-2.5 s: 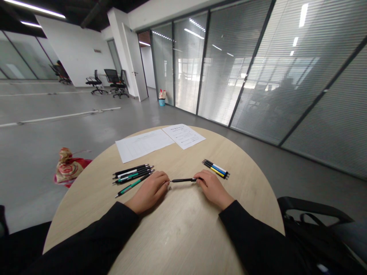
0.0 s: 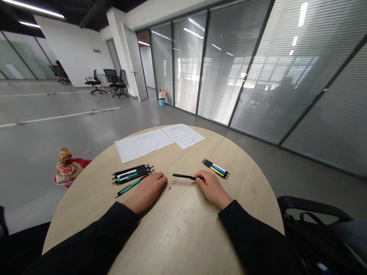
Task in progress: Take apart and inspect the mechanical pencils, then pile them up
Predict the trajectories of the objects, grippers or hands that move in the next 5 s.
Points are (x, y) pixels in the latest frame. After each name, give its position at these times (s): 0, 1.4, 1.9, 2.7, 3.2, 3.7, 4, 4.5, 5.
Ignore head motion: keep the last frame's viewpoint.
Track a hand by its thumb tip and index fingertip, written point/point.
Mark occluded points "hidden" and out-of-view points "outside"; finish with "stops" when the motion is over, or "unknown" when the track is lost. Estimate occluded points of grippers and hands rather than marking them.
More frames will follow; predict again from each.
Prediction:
left hand: (167, 182)/(166, 189) (166, 180)/(166, 183) (168, 181)/(169, 184) (168, 187)/(171, 178) (166, 182)/(166, 185) (166, 182)/(166, 185) (167, 183)/(167, 186) stops

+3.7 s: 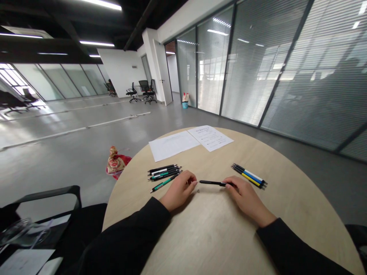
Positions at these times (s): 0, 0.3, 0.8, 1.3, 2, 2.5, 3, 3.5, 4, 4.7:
small metal pencil tip cone: (198, 190) (198, 190) (198, 190) (197, 185) (195, 179) (198, 182) (198, 186) (198, 195) (199, 205) (199, 205)
left hand: (196, 182)/(196, 185) (196, 183)/(196, 186) (197, 184)/(197, 186) (199, 185)/(197, 188) (197, 179)/(197, 182) (199, 182)/(198, 184) (199, 187)/(198, 188) (199, 183)/(199, 184) (197, 182)/(198, 182) (212, 216)/(211, 206)

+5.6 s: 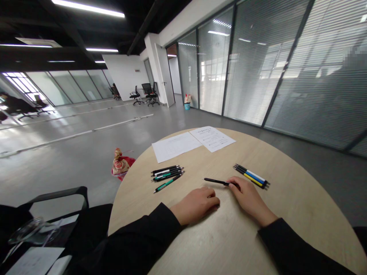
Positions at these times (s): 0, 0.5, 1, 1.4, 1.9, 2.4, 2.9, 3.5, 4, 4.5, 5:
left hand: (218, 208)/(218, 207) (203, 190)/(206, 191) (198, 183)/(199, 184) (200, 184)/(200, 186) (201, 186)/(201, 187) (201, 187)/(201, 187) (202, 189)/(201, 188) (203, 183)/(202, 184) (203, 187)/(201, 187) (202, 186)/(201, 189) (202, 184)/(202, 191)

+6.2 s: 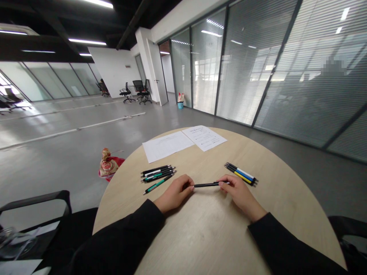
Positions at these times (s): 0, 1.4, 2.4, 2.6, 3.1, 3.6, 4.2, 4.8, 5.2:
black mechanical pencil: (209, 185) (204, 184) (199, 192) (199, 191) (200, 191) (200, 191) (199, 187) (201, 183) (228, 178)
small metal pencil tip cone: hidden hidden (198, 173) (198, 172) (198, 171) (197, 171) (194, 168) (186, 174) (213, 170)
left hand: (194, 188)/(193, 189) (192, 178)/(189, 183) (202, 189)/(197, 193) (202, 189)/(197, 193) (201, 187)/(197, 194) (201, 188)/(197, 196) (200, 185)/(196, 191) (202, 188)/(200, 189) (198, 186)/(196, 191)
right hand: (218, 183)/(218, 185) (215, 189)/(210, 182) (199, 217)/(194, 215) (199, 216)/(194, 215) (200, 218)/(195, 215) (200, 217)/(195, 215) (201, 215)/(193, 206) (209, 195)/(206, 193) (233, 184)/(232, 185)

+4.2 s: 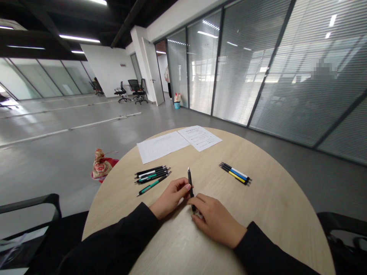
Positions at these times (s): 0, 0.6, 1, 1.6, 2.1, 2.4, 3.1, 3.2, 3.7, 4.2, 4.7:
black mechanical pencil: (191, 189) (193, 185) (220, 178) (228, 176) (229, 176) (230, 175) (233, 176) stops
small metal pencil tip cone: (188, 169) (180, 175) (208, 170) (218, 168) (217, 168) (219, 168) hidden hidden hidden hidden hidden
green mechanical pencil with black grip: (153, 185) (153, 185) (153, 185) (153, 185) (153, 185) (153, 185) hidden hidden hidden hidden (170, 182)
left hand: (194, 186)/(190, 192) (196, 189)/(195, 190) (193, 187)/(191, 191) (190, 186)/(189, 192) (188, 184)/(188, 189) (185, 183)/(184, 187) (170, 176)/(171, 178) (170, 177)/(169, 180) (165, 178)/(166, 176) (163, 178)/(167, 177) (177, 182)/(180, 182)
right hand: (196, 216)/(187, 208) (203, 196)/(201, 194) (227, 184)/(227, 185) (237, 184)/(237, 183) (239, 180)/(238, 184) (242, 180)/(241, 184) (240, 177)/(240, 180) (237, 177)/(237, 180) (230, 180)/(229, 183) (228, 181)/(228, 184) (223, 186)/(222, 189)

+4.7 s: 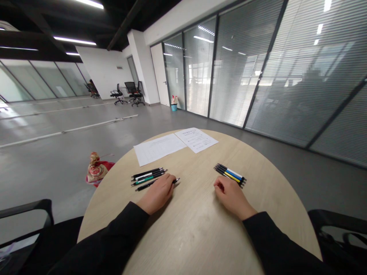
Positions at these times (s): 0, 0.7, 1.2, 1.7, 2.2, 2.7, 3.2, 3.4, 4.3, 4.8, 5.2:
green mechanical pencil with black grip: (166, 184) (189, 199) (195, 191) (196, 185) stops
left hand: (173, 184)/(177, 184) (190, 190)/(185, 188) (188, 189)/(183, 187) (185, 187)/(182, 187) stops
right hand: (218, 187)/(217, 190) (198, 201)/(195, 203) (203, 197)/(201, 196) (210, 188)/(208, 184) (212, 185)/(210, 182) (213, 184)/(212, 183) (213, 184)/(212, 184) (213, 184)/(212, 185) (213, 183)/(215, 191) stops

